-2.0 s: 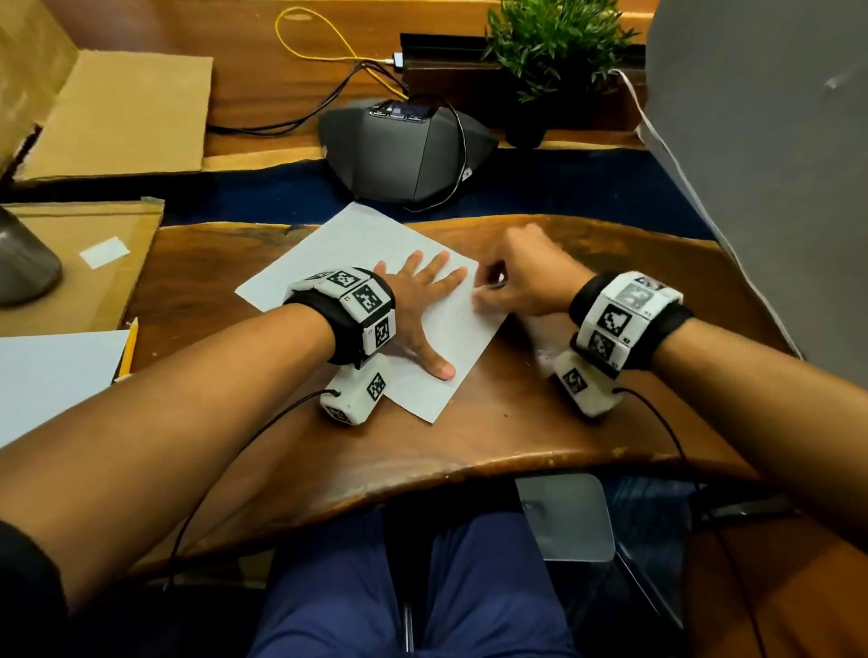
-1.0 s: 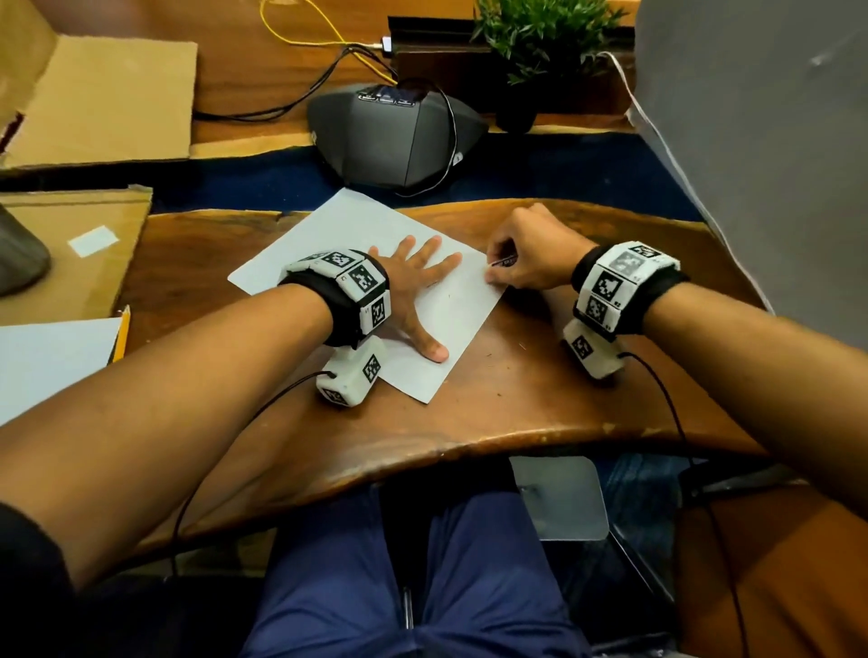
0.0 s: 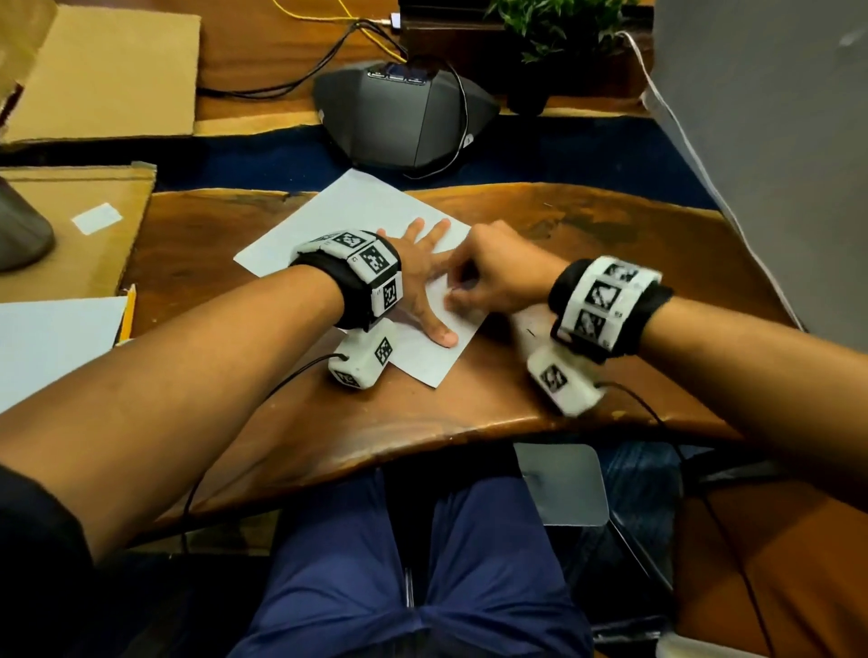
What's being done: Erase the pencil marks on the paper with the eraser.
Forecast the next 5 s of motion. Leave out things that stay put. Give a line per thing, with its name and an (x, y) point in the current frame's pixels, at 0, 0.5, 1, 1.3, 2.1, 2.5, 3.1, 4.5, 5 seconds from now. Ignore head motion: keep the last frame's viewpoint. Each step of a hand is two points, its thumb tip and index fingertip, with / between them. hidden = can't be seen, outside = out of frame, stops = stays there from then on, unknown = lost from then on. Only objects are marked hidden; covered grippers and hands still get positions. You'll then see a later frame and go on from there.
white sheet of paper: (381, 267) (381, 266) (382, 266) (382, 267) (395, 270) (398, 267) (408, 243) (423, 156) (367, 194)
white eraser with blue sleeve: (488, 247) (485, 249) (482, 251) (492, 257) hidden hidden (510, 243) (604, 171) (532, 233)
left hand: (455, 346)/(471, 246) (455, 347)/(468, 243) (452, 347)/(470, 241) (451, 354)/(471, 240) (361, 278)/(316, 215) (366, 284)/(304, 236) (390, 272)/(317, 242) (250, 77)/(245, 65) (260, 155)/(246, 149)
right hand: (455, 297)/(465, 297) (449, 289)/(463, 287) (469, 265)/(479, 265) (479, 273)/(491, 273) (495, 264)/(506, 269) (483, 264)/(494, 258) (489, 211)/(498, 217) (612, 126)/(602, 131) (521, 195)/(519, 201)

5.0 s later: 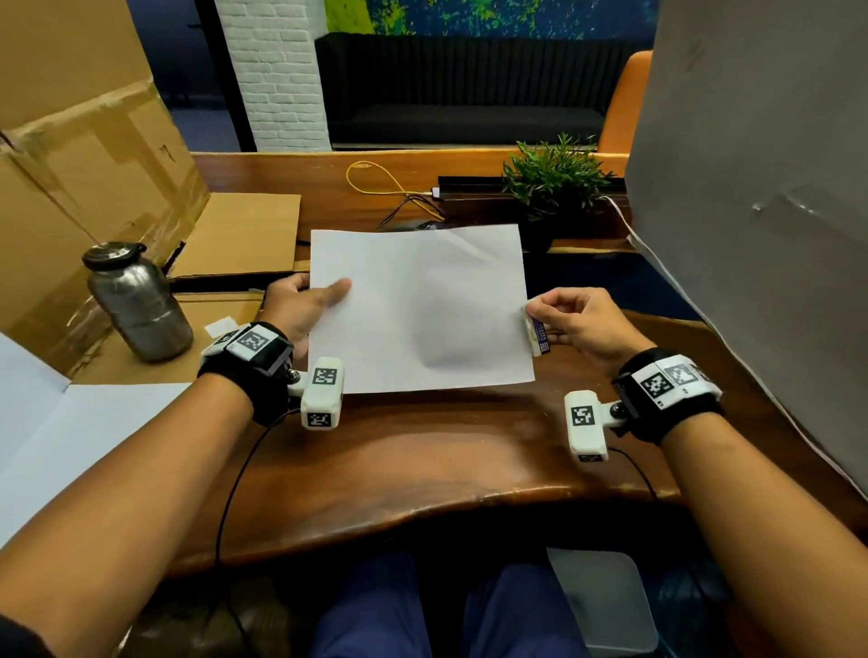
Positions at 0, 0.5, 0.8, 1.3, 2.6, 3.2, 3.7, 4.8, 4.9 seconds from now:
white sheet of paper: (419, 309) (414, 323) (401, 310) (390, 337) (403, 299) (380, 332) (387, 370) (382, 364) (381, 364)
white eraser with blue sleeve: (538, 335) (539, 300) (535, 366) (511, 364) hidden (532, 332) hidden (458, 330) (455, 344)
left hand: (350, 285)/(340, 281) (347, 297)/(343, 284) (335, 282)/(329, 271) (325, 302)/(323, 291) (325, 280)/(321, 263) (311, 300)/(309, 286) (363, 322)/(343, 276) (438, 415)/(438, 337) (438, 416)/(436, 339)
right hand: (528, 309)/(527, 313) (534, 269)/(528, 283) (516, 346)/(522, 357) (490, 343)/(493, 353) (501, 289)/(501, 336) (509, 334)/(503, 339) (458, 358)/(461, 357) (442, 347)/(446, 342) (440, 358)/(444, 354)

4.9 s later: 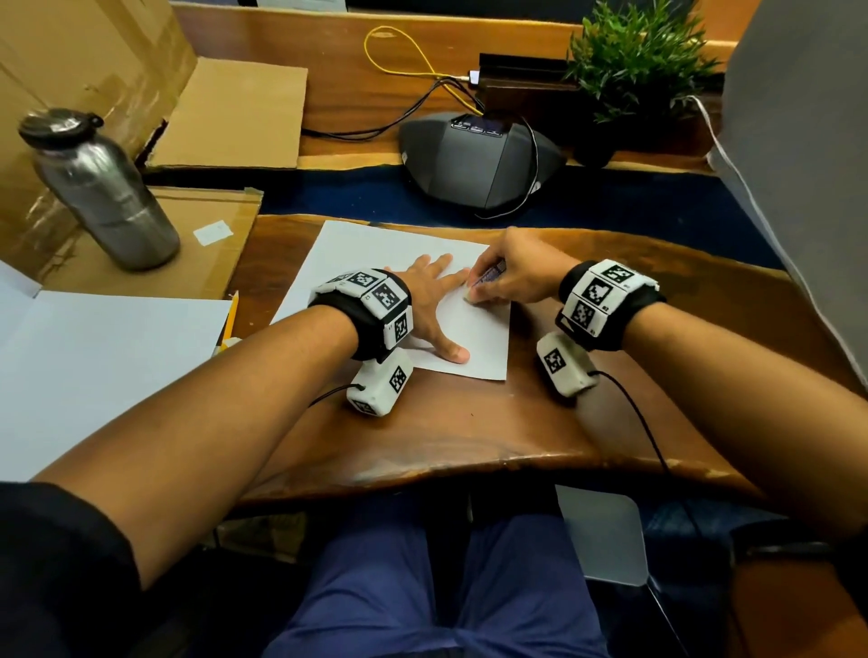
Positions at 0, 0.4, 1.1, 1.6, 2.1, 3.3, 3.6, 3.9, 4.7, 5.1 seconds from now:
white eraser with blue sleeve: (487, 277) (488, 280) (489, 282) (477, 305) (503, 278) (513, 273) (511, 274) (512, 271) (512, 277) (540, 241)
left hand: (460, 360)/(464, 268) (460, 369)/(465, 267) (459, 371)/(465, 266) (458, 372)/(466, 267) (461, 373)/(473, 266) (524, 405)/(522, 330) (508, 373)/(457, 299) (520, 381)/(510, 307) (385, 280)/(339, 232) (389, 279)/(334, 249)
right hand: (468, 292)/(473, 287) (468, 299)/(472, 292) (472, 301)/(475, 290) (463, 326)/(462, 313) (486, 300)/(487, 289) (494, 295)/(504, 289) (496, 297)/(504, 289) (496, 298)/(505, 291) (496, 291)/(505, 286) (477, 257)/(490, 262)

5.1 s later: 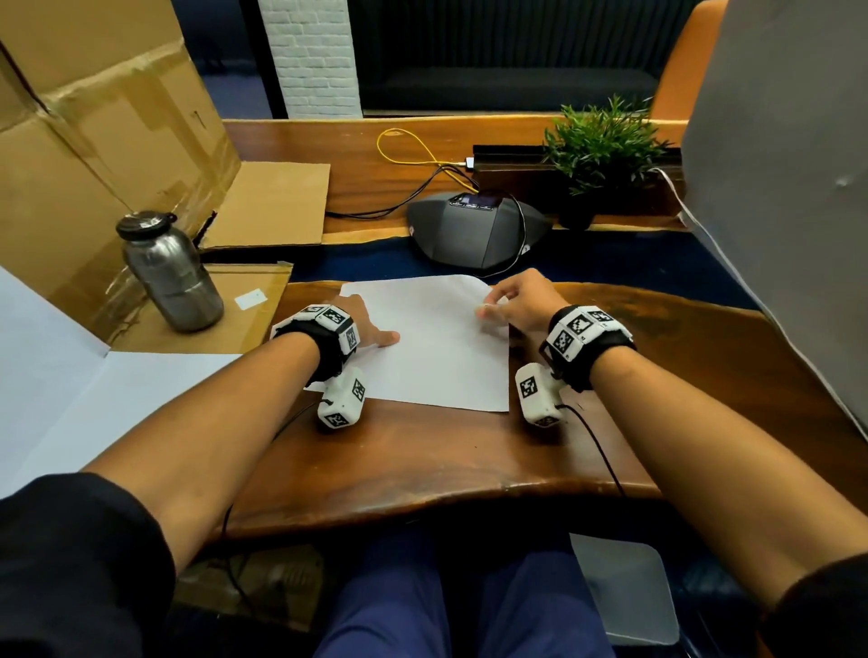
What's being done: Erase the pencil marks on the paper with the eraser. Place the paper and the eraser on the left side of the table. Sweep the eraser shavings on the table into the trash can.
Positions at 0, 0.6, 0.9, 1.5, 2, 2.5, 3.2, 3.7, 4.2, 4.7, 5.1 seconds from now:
white sheet of paper: (418, 342) (447, 255) (459, 236) (431, 229) (359, 221) (336, 272) (337, 292) (352, 302) (348, 296) stops
white eraser with blue sleeve: (526, 293) (569, 219) (587, 222) (584, 264) (520, 226) (409, 280) (407, 290) (410, 306) (380, 318) stops
left hand: (400, 332)/(352, 308) (361, 251)/(336, 233) (365, 212)/(351, 201) (331, 210)/(327, 207) (276, 249)/(262, 235) (290, 277)/(283, 283) (357, 339)/(316, 335) (356, 361)/(333, 328) (355, 384)/(318, 365) (396, 383)/(369, 316) (472, 397)/(437, 334)
right hand: (475, 309)/(487, 313) (550, 227)/(550, 215) (578, 220)/(581, 209) (560, 236)/(559, 238) (501, 209)/(512, 224) (387, 285)/(399, 295) (384, 270)/(396, 280) (387, 295)/(398, 296) (359, 312)/(377, 295) (571, 361)/(576, 339) (716, 412)/(729, 393)

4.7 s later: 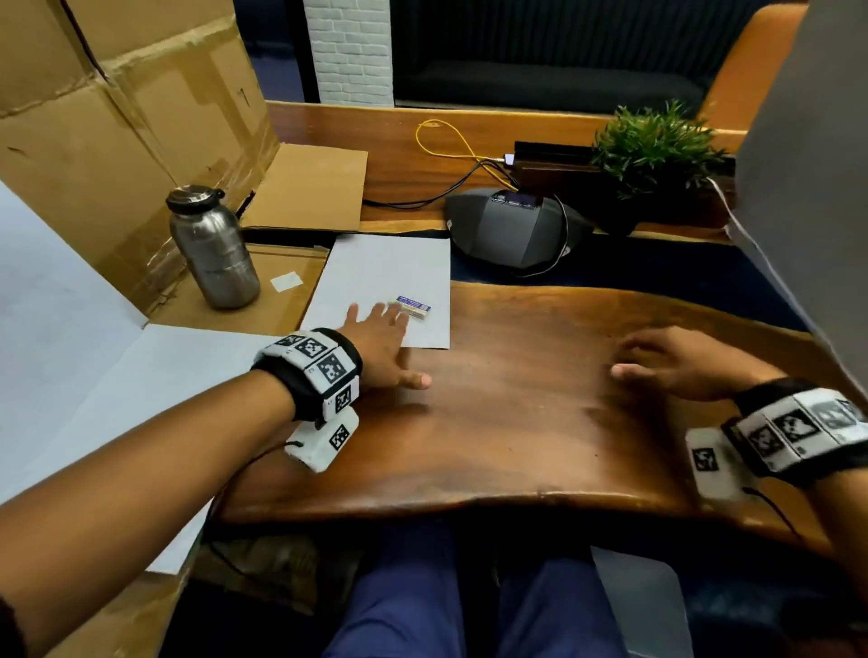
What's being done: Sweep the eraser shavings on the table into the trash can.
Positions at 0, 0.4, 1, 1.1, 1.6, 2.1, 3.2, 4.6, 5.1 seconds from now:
left hand: (432, 379)/(407, 308) (509, 399)/(473, 332) (539, 416)/(489, 342) (573, 443)/(530, 366) (587, 410)/(533, 335) (566, 331)/(522, 291) (661, 511)/(567, 406) (688, 512)/(603, 411) (611, 401)/(571, 345)
right hand: (616, 371)/(619, 349) (769, 438)/(779, 419) (762, 440)/(773, 426) (763, 440)/(775, 426) (759, 439)/(777, 426) (760, 440)/(776, 428) (767, 437)/(783, 431) (801, 435)/(791, 440) (817, 435)/(794, 456)

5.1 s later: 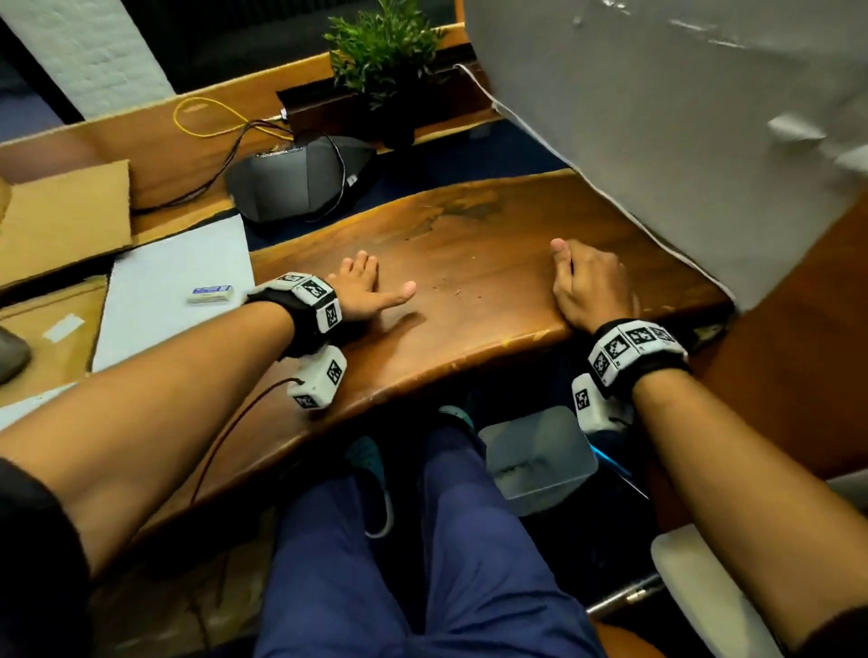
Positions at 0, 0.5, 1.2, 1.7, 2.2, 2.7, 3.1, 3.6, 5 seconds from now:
light grey plastic trash can: (537, 459) (537, 459) (537, 459) (537, 459) (537, 459) (532, 447) (543, 473) (545, 469) (555, 462)
left hand: (413, 292)/(374, 261) (499, 265)/(468, 231) (476, 315)/(441, 259) (532, 363)/(499, 280) (478, 352)/(451, 278) (479, 350)/(451, 275) (480, 354)/(453, 277) (514, 357)/(488, 284) (549, 372)/(565, 322)
right hand: (561, 242)/(563, 268) (563, 238)/(561, 266) (584, 229)/(572, 250) (591, 233)/(573, 249) (535, 497)/(527, 467) (538, 491)/(535, 478) (543, 491)/(535, 478) (553, 479)/(557, 478) (557, 451)/(544, 429)

